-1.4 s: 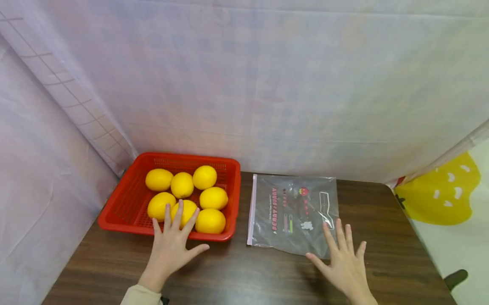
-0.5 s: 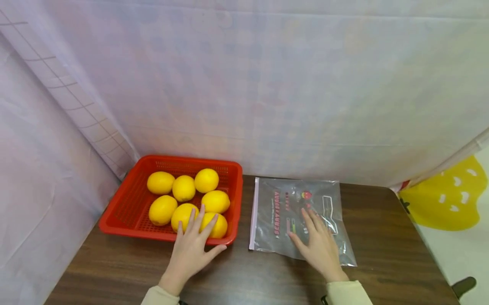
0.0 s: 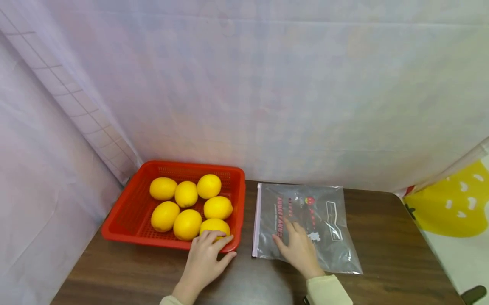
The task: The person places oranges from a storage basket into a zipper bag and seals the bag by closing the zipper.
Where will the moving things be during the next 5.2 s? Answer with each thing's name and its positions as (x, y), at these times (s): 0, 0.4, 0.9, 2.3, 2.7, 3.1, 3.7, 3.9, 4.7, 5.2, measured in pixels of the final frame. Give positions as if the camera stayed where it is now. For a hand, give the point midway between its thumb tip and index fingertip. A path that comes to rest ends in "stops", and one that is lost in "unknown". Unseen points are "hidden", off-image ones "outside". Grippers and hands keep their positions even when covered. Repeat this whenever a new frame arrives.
clear zipper bag with pink print: (303, 224) (303, 224) (303, 227) (304, 227) (301, 228) (307, 233) (302, 235) (303, 238) (301, 247) (304, 252)
left hand: (242, 242) (242, 244) (243, 244) (242, 244) (242, 244) (242, 242) (269, 234) (274, 240) (267, 243) (264, 242)
right hand: (284, 224) (270, 223) (261, 231) (276, 237) (286, 242) (294, 246) (289, 251) (286, 252) (303, 242) (313, 246)

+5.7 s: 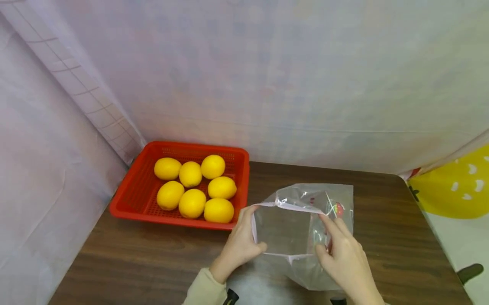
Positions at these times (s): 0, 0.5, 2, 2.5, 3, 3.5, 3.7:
clear zipper bag with pink print: (304, 230) (313, 233) (316, 227) stops
left hand: (267, 222) (278, 226) (232, 206) (232, 207) (233, 206) (232, 200) (230, 198)
right hand: (324, 227) (311, 229) (308, 221) stops

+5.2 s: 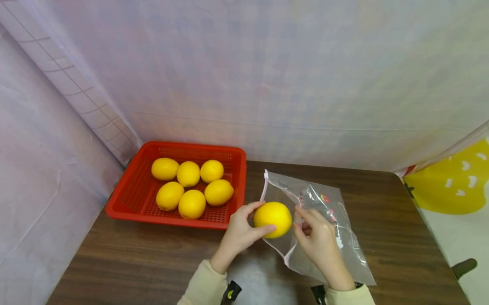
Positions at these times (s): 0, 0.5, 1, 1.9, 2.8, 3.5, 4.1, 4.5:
clear zipper bag with pink print: (312, 224) (295, 218) stops
yellow-orange citrus fruit: (273, 219) (318, 229) hidden hidden hidden hidden hidden hidden
yellow-orange citrus fruit: (192, 204) (192, 204) (192, 204) (194, 203) (194, 201) (195, 201) (195, 189) (202, 187)
left hand: (276, 212) (267, 207) (233, 196) (205, 192) (205, 197) (206, 197) (205, 187) (210, 186)
right hand: (302, 214) (313, 201) (321, 206) (320, 206) stops

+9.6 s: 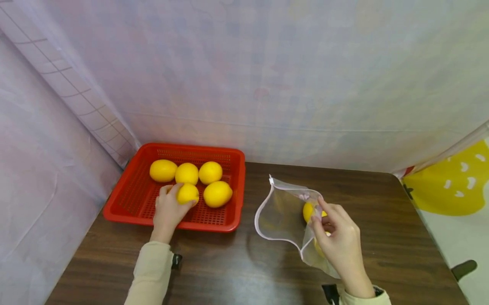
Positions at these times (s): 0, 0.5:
yellow-orange citrus fruit: (186, 196) (204, 189)
left hand: (198, 190) (211, 185)

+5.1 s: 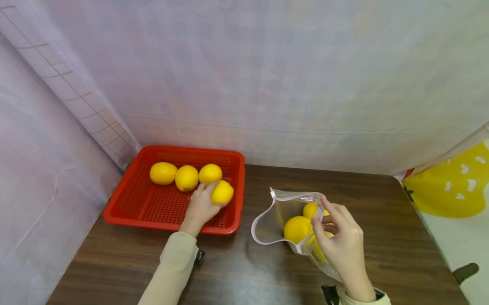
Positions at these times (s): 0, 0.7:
yellow-orange citrus fruit: (222, 192) (237, 201)
left hand: (230, 190) (243, 197)

